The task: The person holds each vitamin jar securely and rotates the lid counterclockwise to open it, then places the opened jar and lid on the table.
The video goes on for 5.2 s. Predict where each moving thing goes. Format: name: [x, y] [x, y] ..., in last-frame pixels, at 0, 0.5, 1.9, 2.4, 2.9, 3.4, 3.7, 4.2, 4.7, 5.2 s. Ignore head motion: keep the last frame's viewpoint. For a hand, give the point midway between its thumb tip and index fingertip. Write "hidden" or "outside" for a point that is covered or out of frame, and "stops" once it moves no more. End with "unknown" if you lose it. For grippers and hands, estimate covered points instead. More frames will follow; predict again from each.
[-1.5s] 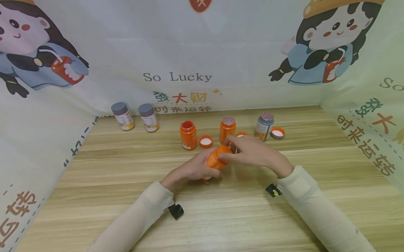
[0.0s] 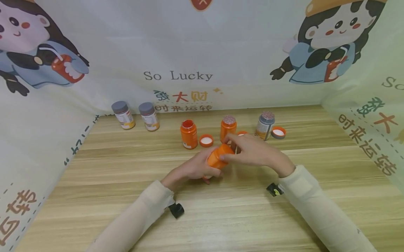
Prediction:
orange vitamin jar: [217, 161] [217, 161] [218, 161] [218, 161] [218, 161] [240, 157] [263, 149] [279, 146] [282, 146] [284, 144]
orange jar lid: [225, 151] [226, 151] [226, 151] [227, 151] [233, 149] [270, 127] [290, 126] [298, 135] [294, 146] [290, 152]
left hand: [218, 162] [218, 162] [219, 162] [218, 161] [219, 160] [235, 153] [256, 148] [269, 146] [262, 143] [229, 143]
right hand: [218, 152] [218, 152] [214, 150] [217, 152] [223, 149] [253, 127] [271, 126] [281, 135] [277, 145] [272, 146]

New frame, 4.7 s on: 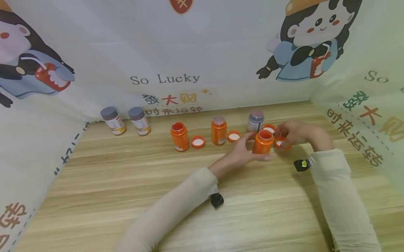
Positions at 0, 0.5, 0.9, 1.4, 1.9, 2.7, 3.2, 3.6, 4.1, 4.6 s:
white-labelled vitamin jar with gray lid: [140, 121] [140, 121] [140, 121] [140, 121] [140, 121] [144, 130] [163, 157] [192, 161] [204, 163] [205, 162]
left hand: [253, 142] [218, 144] [172, 139] [134, 125] [139, 119] [149, 127] [170, 155] [197, 160] [208, 160] [206, 165]
right hand: [267, 143] [263, 144] [270, 136] [234, 148] [212, 170] [213, 170] [211, 167] [207, 158] [203, 154] [204, 156]

